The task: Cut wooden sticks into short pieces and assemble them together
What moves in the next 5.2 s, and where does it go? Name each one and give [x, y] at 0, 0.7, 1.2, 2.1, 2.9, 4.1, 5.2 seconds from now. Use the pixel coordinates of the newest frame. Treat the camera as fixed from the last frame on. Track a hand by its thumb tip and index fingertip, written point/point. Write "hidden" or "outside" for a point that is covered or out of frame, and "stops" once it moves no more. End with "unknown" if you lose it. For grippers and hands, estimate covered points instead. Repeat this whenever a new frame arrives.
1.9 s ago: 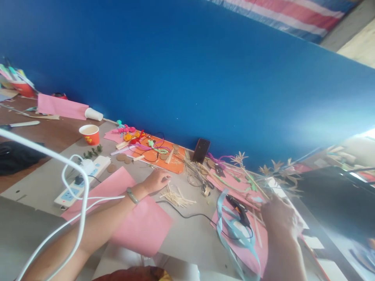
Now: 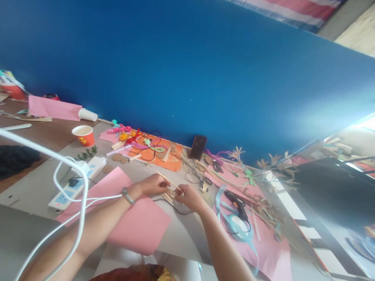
long wooden stick: [170, 182] [171, 173] [174, 172] [185, 166] [184, 165] [182, 165] [165, 171]
thin pale wood strip: [171, 188] [170, 184] [171, 184] [172, 180] stops
left hand: [168, 190]/[169, 189] [170, 184]/[168, 185] [170, 182]/[167, 184] [170, 178]/[168, 180] [171, 180]/[169, 181] [168, 176]/[166, 179] [170, 177]/[169, 179]
right hand: [179, 197]/[177, 196] [172, 185]/[173, 188] [174, 182]/[175, 187] [176, 176]/[175, 179] [177, 175]/[177, 182] [181, 172]/[178, 173] [172, 178]/[170, 177]

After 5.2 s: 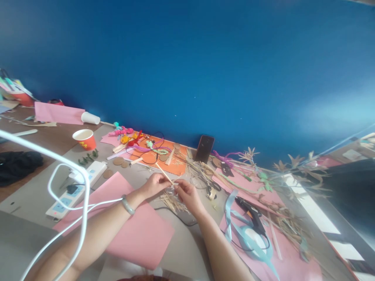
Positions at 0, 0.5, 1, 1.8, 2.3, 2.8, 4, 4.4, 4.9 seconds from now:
long wooden stick: [167, 176] [167, 174] [168, 173] [174, 171] [168, 177] [171, 174] [167, 176] [170, 174] [188, 171]
right hand: [175, 185]/[173, 183] [176, 184]/[173, 184] [178, 184]/[174, 184] [181, 182]/[180, 182] [173, 183]/[178, 190] [177, 183]/[184, 191] [174, 183]/[177, 192] [177, 183]/[181, 191] [189, 177]/[190, 184]

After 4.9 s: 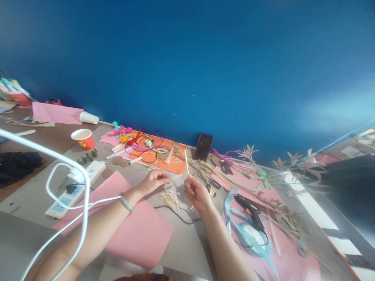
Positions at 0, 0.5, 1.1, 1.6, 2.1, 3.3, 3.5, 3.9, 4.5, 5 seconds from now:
long wooden stick: [187, 169] [167, 172] [176, 169] [194, 171] [197, 169] [177, 169] [183, 169] [172, 180] [172, 180] [186, 171]
thin pale wood strip: [175, 178] [174, 180] [174, 183] [174, 176] [175, 179] [173, 181] [173, 178] [161, 172] [165, 177] [175, 184]
left hand: [171, 180]/[169, 182] [172, 182]/[169, 184] [171, 182]/[169, 183] [170, 179]/[167, 181] [171, 181]/[168, 182] [170, 181]/[167, 182] [168, 179]/[166, 181] [158, 172]/[159, 175] [167, 179]/[168, 179] [171, 184]/[169, 187]
right hand: [189, 175]/[189, 183] [172, 183]/[174, 187] [180, 179]/[183, 186] [188, 175]/[191, 182] [190, 173]/[193, 181] [180, 176]/[181, 188] [186, 174]/[187, 185] [178, 191]/[179, 193] [177, 191]/[178, 194] [181, 182]/[181, 183]

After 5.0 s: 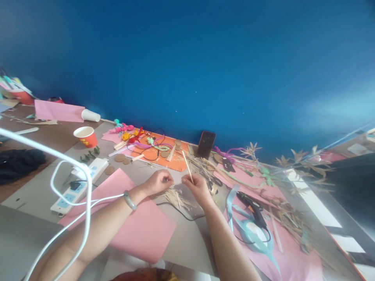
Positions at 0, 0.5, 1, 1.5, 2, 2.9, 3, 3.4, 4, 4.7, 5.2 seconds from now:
long wooden stick: [189, 169] [186, 167] [171, 171] [172, 172] [183, 166] [170, 173] [171, 173] [174, 171] [174, 170] [173, 173] [190, 169]
right hand: [184, 179]/[183, 181] [180, 177]/[180, 184] [174, 179]/[175, 187] [176, 177]/[178, 192] [186, 174]/[187, 186] [177, 177]/[176, 193] [177, 178]/[177, 193] [178, 178]/[180, 191] [179, 179]/[178, 183] [177, 178]/[179, 187] [192, 173]/[191, 179]

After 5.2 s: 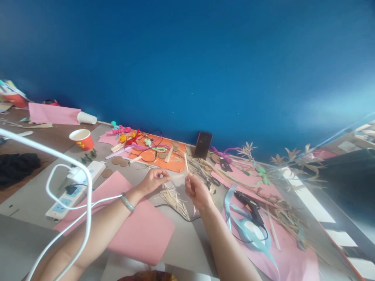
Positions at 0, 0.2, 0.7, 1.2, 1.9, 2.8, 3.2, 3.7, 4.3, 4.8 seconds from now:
long wooden stick: [187, 169] [179, 170] [193, 168] [184, 155] [164, 163] [171, 169] [173, 172] [171, 185] [167, 181] [189, 178]
thin pale wood strip: [176, 176] [176, 176] [172, 175] [166, 176] [163, 173] hidden hidden hidden hidden hidden
pile of short wooden pieces: [175, 202] [175, 202] [175, 202] [175, 202] [175, 202] [175, 202] [175, 202] [170, 197] [167, 185] [171, 184]
left hand: [171, 178]/[168, 179] [171, 178]/[169, 179] [167, 176]/[165, 178] [161, 175]/[161, 177] [158, 173]/[158, 176] [165, 178]/[171, 175] [166, 178]/[168, 179] [162, 175]/[162, 177] [157, 162]/[156, 161] [176, 207]/[179, 210]
right hand: [189, 173]/[189, 180] [180, 178]/[183, 183] [192, 171]/[193, 180] [185, 162]/[187, 165] [170, 172]/[170, 175] [177, 181]/[177, 184] [177, 183]/[176, 185] [174, 201]/[175, 193] [169, 192]/[171, 184] [193, 187]/[192, 189]

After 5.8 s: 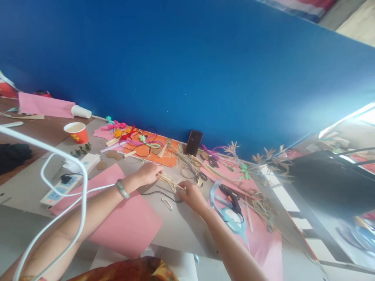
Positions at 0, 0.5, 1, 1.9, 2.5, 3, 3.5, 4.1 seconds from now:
long wooden stick: [172, 183] [179, 192] [169, 177] [179, 181] [165, 171] [168, 167] [170, 167] [172, 166]
large pink paper sheet: [112, 211] [110, 216] [104, 220] [96, 218] stops
left hand: [159, 174]/[160, 176] [138, 218]/[142, 208] [126, 197]/[130, 200] [154, 183]/[152, 180] [159, 173]/[157, 176] [164, 175]/[162, 178] [163, 180]/[162, 179] [166, 176]/[164, 178]
right hand: [180, 192]/[179, 190] [185, 199]/[184, 201] [173, 190]/[175, 186] [184, 195]/[183, 191] [171, 180]/[171, 183] [166, 176]/[168, 177] [170, 174]/[170, 178] [168, 173]/[170, 179]

